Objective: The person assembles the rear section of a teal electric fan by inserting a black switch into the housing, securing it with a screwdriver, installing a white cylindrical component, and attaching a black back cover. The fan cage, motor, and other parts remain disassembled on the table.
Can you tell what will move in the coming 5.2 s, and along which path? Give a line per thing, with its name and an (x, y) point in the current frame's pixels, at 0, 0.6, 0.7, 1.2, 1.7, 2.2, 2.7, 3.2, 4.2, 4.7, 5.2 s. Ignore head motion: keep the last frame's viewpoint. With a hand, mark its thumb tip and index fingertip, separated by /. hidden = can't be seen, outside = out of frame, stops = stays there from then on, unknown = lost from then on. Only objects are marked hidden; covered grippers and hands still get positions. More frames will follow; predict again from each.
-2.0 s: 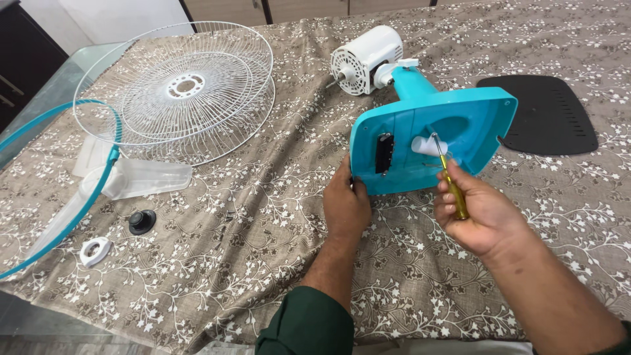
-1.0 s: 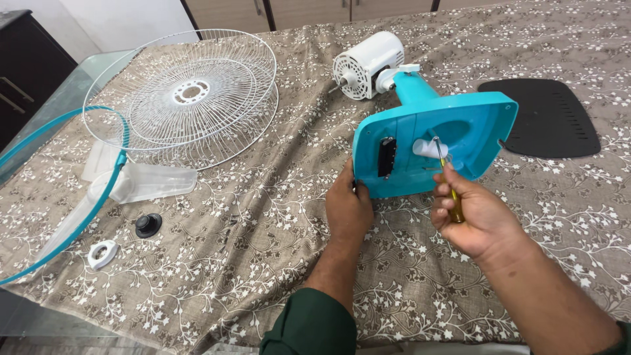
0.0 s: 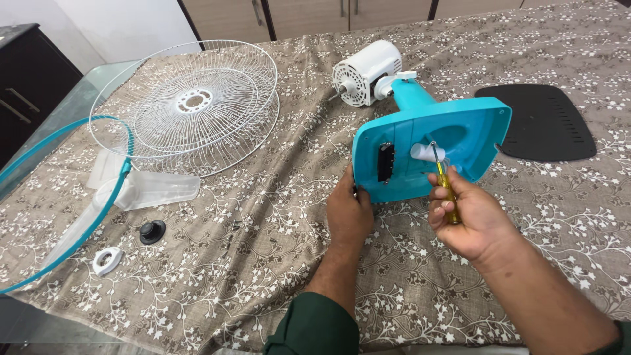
yellow-handled screwdriver: (447, 185) (448, 183) (447, 183) (447, 185) (437, 206) (424, 226) stops
left hand: (362, 185)/(357, 156) (360, 186)/(357, 156) (360, 187)/(357, 155) (359, 186)/(355, 156) (359, 187)/(354, 159) (363, 187)/(357, 163) (363, 186)/(355, 163) (364, 184)/(355, 165) (364, 184)/(349, 163) (399, 190)/(391, 178) (427, 193)/(425, 178)
right hand: (452, 168)/(432, 178) (454, 165)/(438, 174) (452, 165)/(438, 171) (445, 166)/(441, 175) (436, 182)/(421, 194) (425, 202)/(434, 196) (453, 169)/(449, 167) (454, 169)/(446, 175) (468, 164)/(459, 164) (446, 170)/(435, 179) (445, 173)/(431, 182)

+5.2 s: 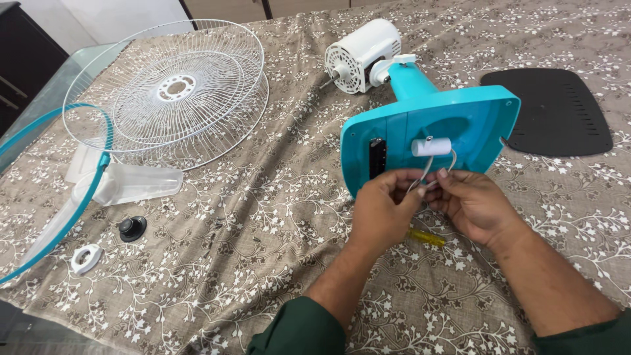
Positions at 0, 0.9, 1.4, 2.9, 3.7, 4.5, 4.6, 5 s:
left hand: (420, 194)/(419, 177) (423, 188)/(421, 183) (422, 193)/(420, 189) (423, 184)/(420, 177) (426, 191)/(424, 181) (413, 178)/(429, 202) (419, 179)/(428, 199) (405, 176)/(419, 191)
right hand: (442, 172)/(426, 180) (445, 175)/(444, 163) (445, 178)/(442, 170) (434, 183)/(434, 182) (445, 182)/(432, 179) (430, 187)/(431, 186) (429, 189)/(431, 186) (432, 185)/(436, 183)

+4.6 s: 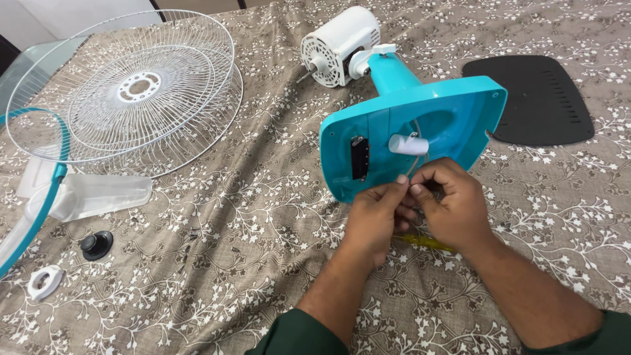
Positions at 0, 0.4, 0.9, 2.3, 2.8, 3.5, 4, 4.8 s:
left hand: (402, 178)/(413, 197) (388, 174)/(404, 189) (398, 182)/(403, 191) (412, 187)/(411, 183) (414, 188)/(407, 186) (406, 182)/(411, 187) (400, 185)/(397, 184) (405, 187)/(403, 177)
right hand: (413, 187)/(415, 184) (416, 183)/(420, 181) (418, 178)/(421, 175) (423, 172)/(424, 170) (420, 174)/(422, 172) (422, 183)/(422, 183) (413, 195)/(412, 190) (411, 192)/(411, 183)

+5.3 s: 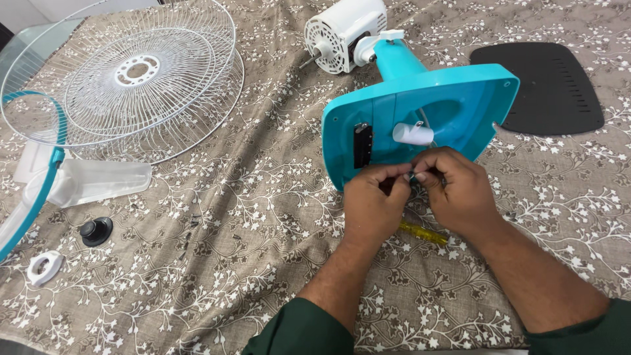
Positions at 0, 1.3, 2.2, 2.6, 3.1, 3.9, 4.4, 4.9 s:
left hand: (405, 176)/(404, 167) (405, 168)/(411, 169) (402, 169)/(403, 160) (403, 178)/(404, 170) (408, 173)/(407, 167) (411, 175)/(411, 168) (415, 177)/(414, 171) (418, 183)/(416, 175)
right hand: (419, 173)/(420, 168) (416, 182)/(419, 163) (414, 180)/(413, 168) (410, 178)/(416, 170) (412, 176)/(419, 166) (416, 178)/(421, 172) (420, 178)/(423, 158) (435, 187)/(429, 181)

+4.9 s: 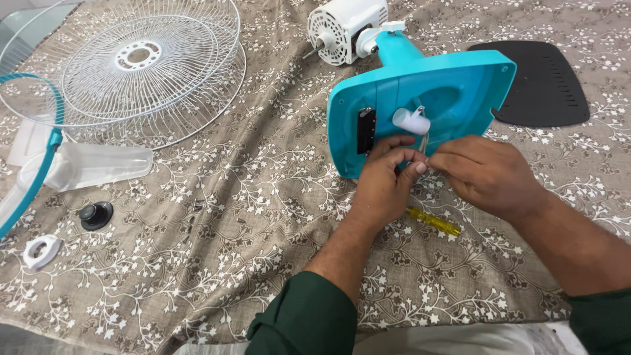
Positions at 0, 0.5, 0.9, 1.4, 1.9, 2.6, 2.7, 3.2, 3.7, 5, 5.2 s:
left hand: (422, 165)/(420, 158) (421, 163)/(424, 172) (422, 164)/(423, 170) (420, 161)/(421, 166) (422, 162)/(424, 166) (419, 161)/(419, 165) stops
right hand: (439, 168)/(434, 162) (432, 179)/(436, 171) (436, 173)/(428, 185) (426, 186)/(432, 173) (434, 172)/(428, 180) (431, 178)/(435, 169) (434, 176)/(435, 172) (435, 174)/(428, 163) (430, 181)/(430, 185) (443, 169)/(431, 180) (431, 186)/(427, 168)

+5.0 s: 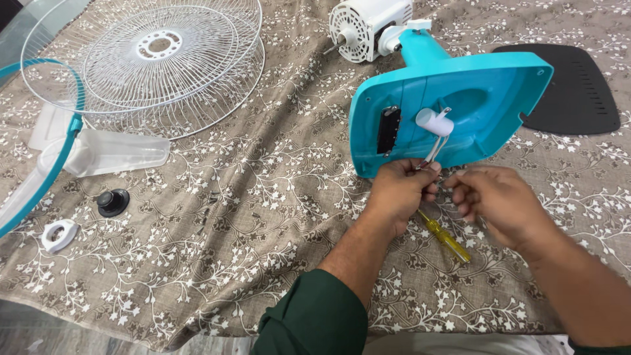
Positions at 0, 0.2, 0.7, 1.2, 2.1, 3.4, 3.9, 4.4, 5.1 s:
white cylindrical capacitor with wires: (435, 122) (435, 122) (434, 124) (435, 124) (436, 123) (436, 123) (435, 123) (427, 125) (431, 134)
left hand: (438, 166)/(437, 170) (438, 165)/(438, 168) (439, 167)/(436, 170) (437, 167)/(435, 170) (438, 168)/(435, 172) (440, 168)/(437, 173) (439, 167)/(437, 171) (435, 188)/(420, 172) (386, 230)/(395, 216)
right hand: (462, 174)/(449, 185) (450, 190)/(447, 172) (445, 183)/(445, 190) (457, 173)/(444, 184) (460, 181)/(450, 172) (448, 181)/(451, 172) (445, 179)/(449, 172) (440, 165)/(428, 168) (439, 190)/(448, 182)

